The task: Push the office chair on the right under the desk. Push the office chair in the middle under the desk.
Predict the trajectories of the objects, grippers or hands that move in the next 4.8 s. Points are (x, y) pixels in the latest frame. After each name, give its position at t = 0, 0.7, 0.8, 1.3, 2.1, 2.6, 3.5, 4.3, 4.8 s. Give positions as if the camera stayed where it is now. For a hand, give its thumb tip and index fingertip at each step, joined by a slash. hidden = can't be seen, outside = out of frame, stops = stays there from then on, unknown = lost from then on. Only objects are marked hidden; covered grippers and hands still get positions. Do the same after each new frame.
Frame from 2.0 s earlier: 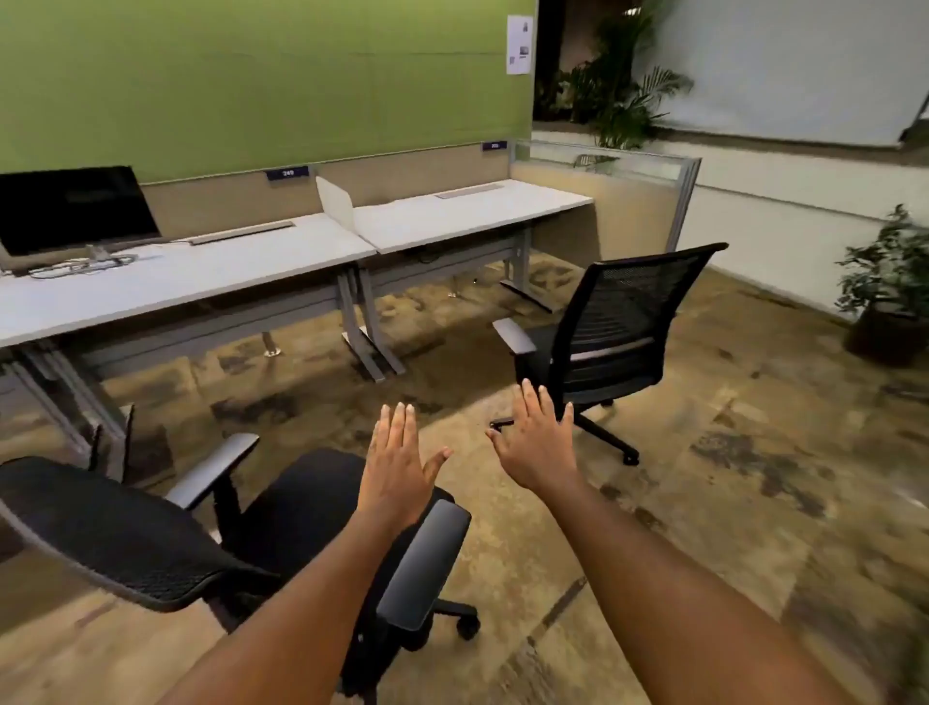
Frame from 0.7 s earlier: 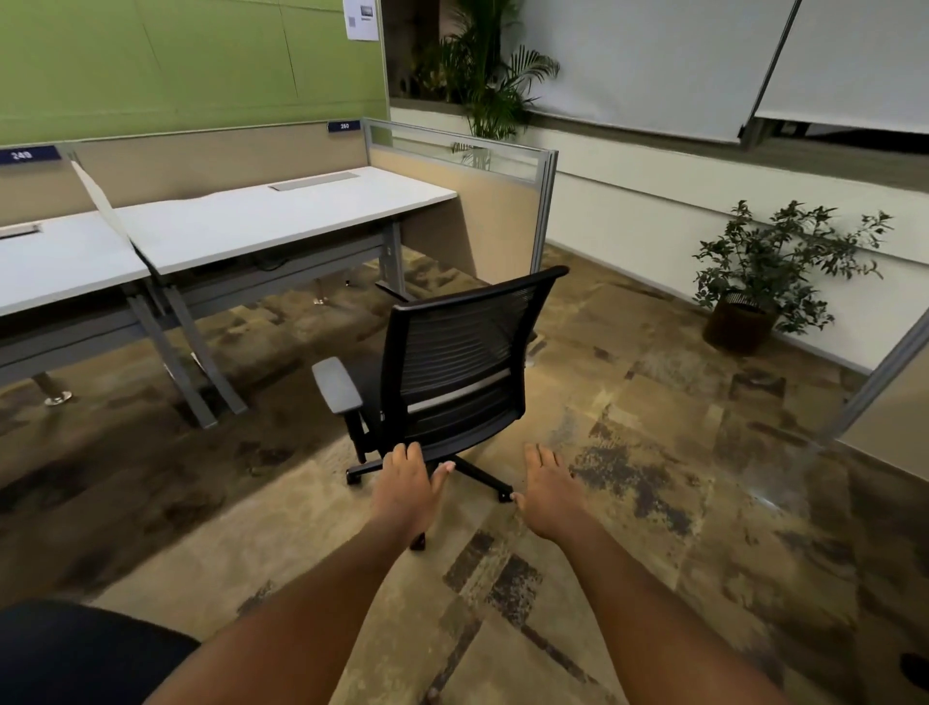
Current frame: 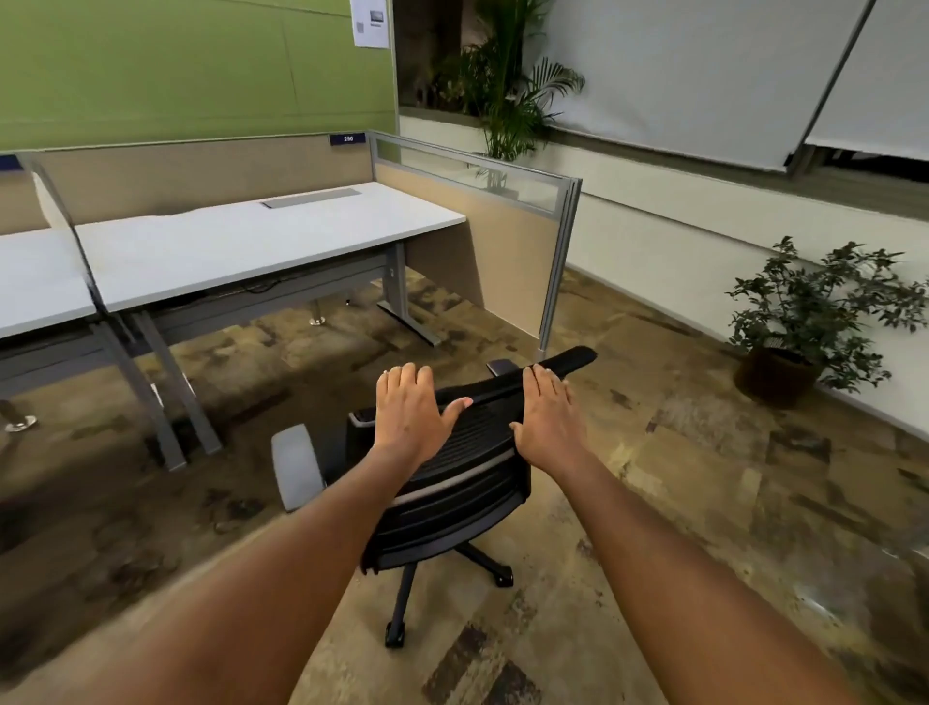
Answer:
black mesh-back office chair: (447, 480) (441, 458) (439, 448) (421, 413) (389, 364) (381, 342) (372, 323) (377, 311) (377, 311)
left hand: (466, 398)/(426, 382) (462, 363)/(413, 375) (457, 354)/(409, 365) (408, 309)/(372, 319) (365, 261)/(334, 264) (361, 239)/(331, 240) (354, 234)/(322, 216) (342, 316)/(309, 305) (309, 437)/(272, 441)
right hand: (511, 419)/(529, 363) (501, 364)/(490, 344) (496, 356)/(484, 338) (456, 311)/(447, 302) (404, 276)/(401, 262) (397, 253)/(391, 241) (388, 238)/(376, 220) (348, 303)/(343, 281) (343, 426)/(331, 413)

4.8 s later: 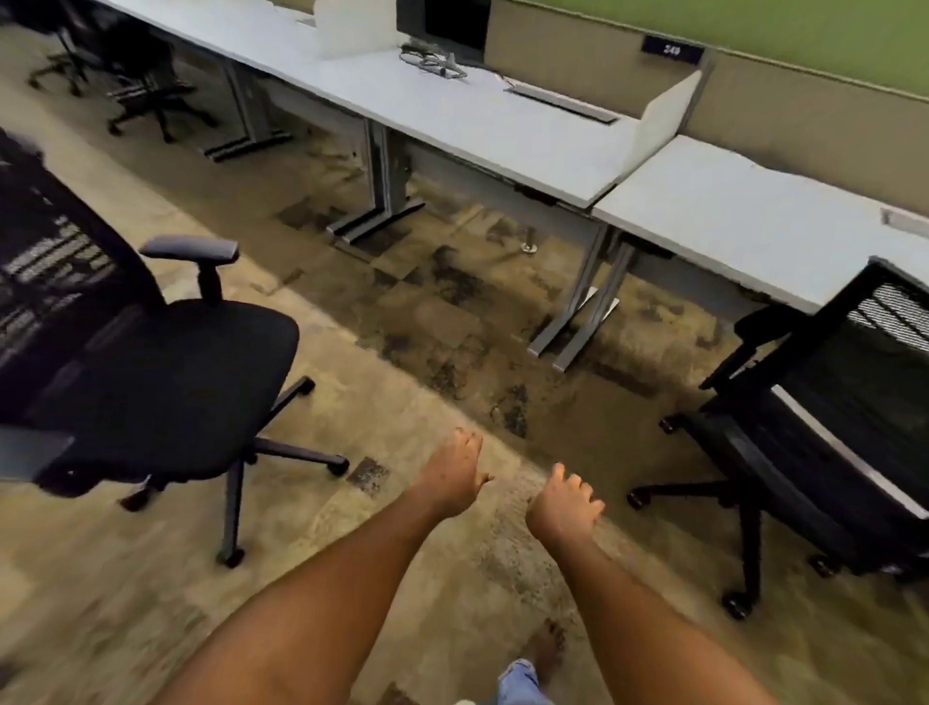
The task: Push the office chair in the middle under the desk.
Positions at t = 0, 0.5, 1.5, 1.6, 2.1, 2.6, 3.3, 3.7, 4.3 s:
black mesh-back office chair: (131, 371) (131, 371) (131, 371) (131, 371) (131, 371) (131, 371) (139, 366) (168, 368) (184, 377)
left hand: (494, 470)/(478, 429) (178, 519)/(151, 486) outside outside outside outside outside outside outside
right hand: (541, 503)/(559, 476) (224, 529)/(253, 496) outside outside outside outside outside outside outside

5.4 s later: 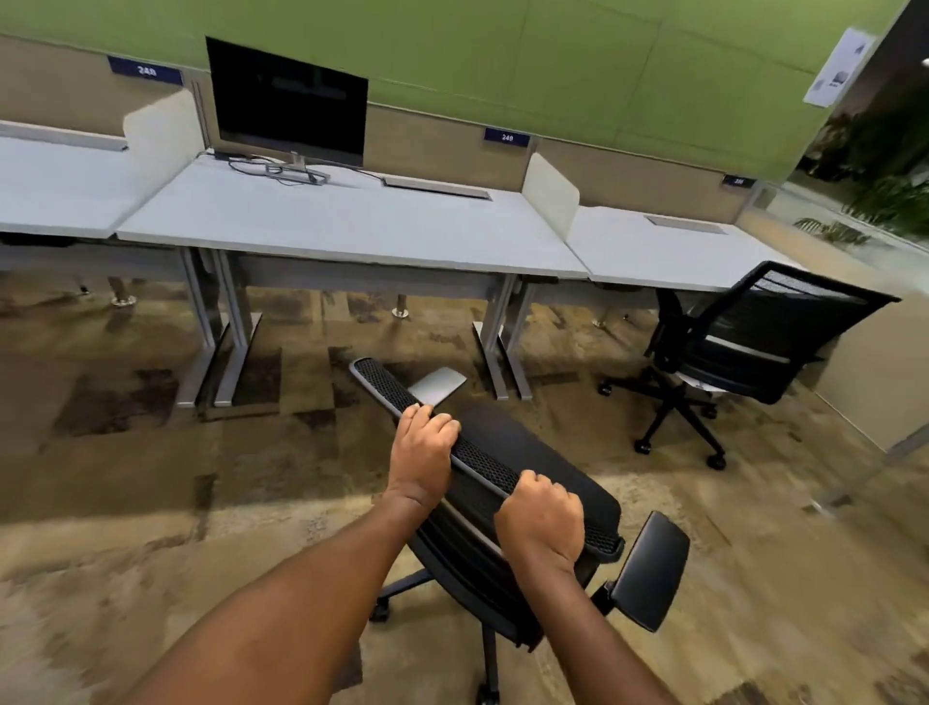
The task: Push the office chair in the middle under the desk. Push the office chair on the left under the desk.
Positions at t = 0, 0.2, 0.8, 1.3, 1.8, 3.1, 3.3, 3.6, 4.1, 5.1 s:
black mesh-back office chair: (493, 516) (479, 493) (448, 446) (438, 431) (430, 400) (406, 350) (404, 346) (407, 337) stops
left hand: (444, 452)/(451, 439) (432, 420)/(441, 406) (421, 379)/(429, 364) (429, 348)/(435, 345) (476, 318)/(437, 316) (414, 261)/(391, 255) (406, 260)/(383, 244) (394, 310)/(376, 298) (372, 461)/(339, 451) outside
right hand: (527, 490)/(522, 485) (510, 453)/(507, 451) (498, 394)/(494, 394) (504, 352)/(498, 355) (493, 319)/(490, 324) (443, 275)/(442, 260) (429, 283)/(442, 249) (421, 312)/(435, 285) (397, 428)/(407, 405) outside

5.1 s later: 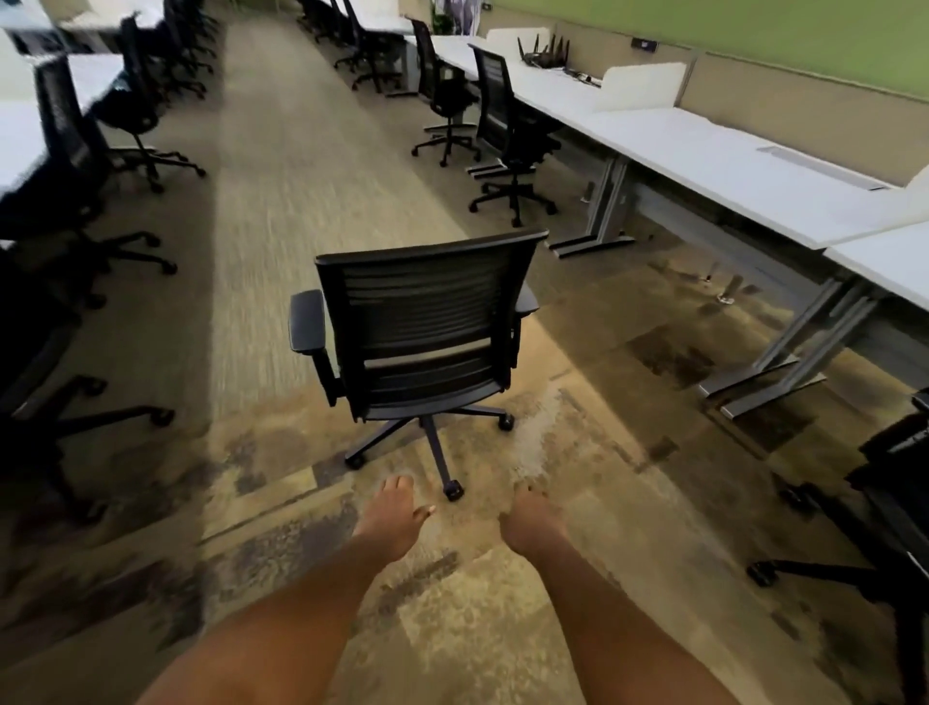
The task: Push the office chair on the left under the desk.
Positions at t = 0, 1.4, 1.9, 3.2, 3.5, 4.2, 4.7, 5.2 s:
black mesh-back office chair: (424, 349) (424, 355) (425, 322) (500, 295) (524, 285) (576, 269) (605, 261) (614, 255)
left hand: (428, 498)/(407, 482) (434, 230)/(400, 233) (427, 202)/(398, 205) (497, 165)/(480, 166) (527, 160)/(510, 160) (591, 147)/(577, 144) (615, 134)/(602, 134) (618, 131)/(609, 127)
right hand: (499, 509)/(515, 486) (460, 239)/(468, 229) (455, 210)/(459, 209) (525, 180)/(532, 173) (552, 173)/(560, 166) (612, 161)/(617, 152) (636, 152)/(641, 144) (636, 144)/(644, 136)

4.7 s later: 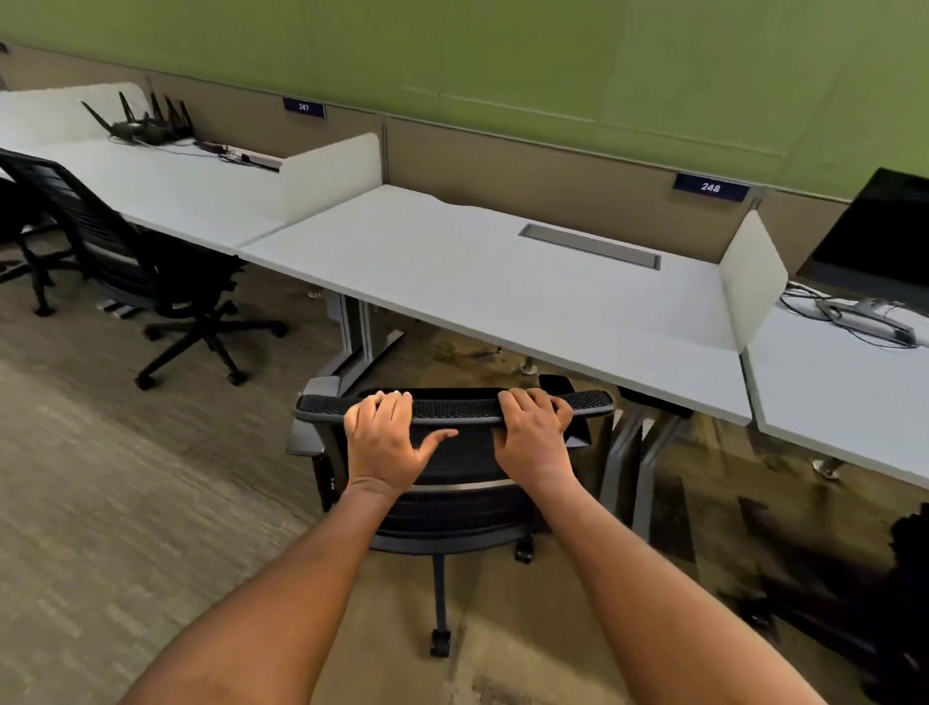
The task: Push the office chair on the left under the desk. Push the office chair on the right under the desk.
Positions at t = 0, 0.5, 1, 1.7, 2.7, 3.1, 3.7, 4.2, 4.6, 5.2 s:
black mesh-back office chair: (447, 483) (447, 455) (451, 439) (437, 417) (437, 417) (437, 417) hidden hidden hidden hidden
left hand: (450, 425)/(404, 407) (427, 374)/(394, 355) (424, 356)/(394, 339) (464, 491)/(450, 475) outside outside outside unknown
right hand: (501, 428)/(500, 406) (470, 383)/(477, 362) (462, 380)/(472, 340) (513, 504)/(547, 471) outside outside unknown

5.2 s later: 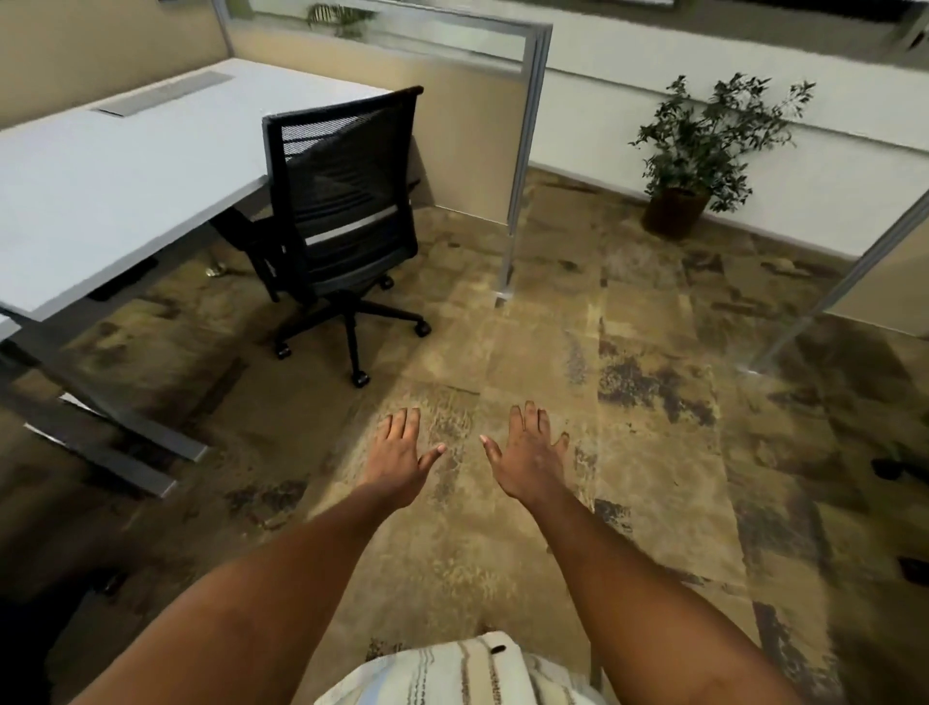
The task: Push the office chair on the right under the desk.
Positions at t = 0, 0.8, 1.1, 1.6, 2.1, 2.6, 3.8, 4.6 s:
black mesh-back office chair: (338, 225) (338, 225) (338, 225) (338, 225) (349, 237) (361, 245) (331, 243) (307, 236)
left hand: (442, 440)/(411, 404) (402, 204)/(374, 200) (369, 141)/(340, 137) (349, 89)/(313, 82) (361, 108)/(327, 115) (370, 122)/(337, 126) (340, 101)/(316, 119) (307, 97)/(288, 109)
right hand: (485, 433)/(518, 405) (421, 207)/(438, 190) (389, 140)/(403, 119) (374, 98)/(381, 72) (380, 120)/(377, 102) (397, 129)/(391, 118) (373, 104)/(351, 100) (344, 85)/(326, 92)

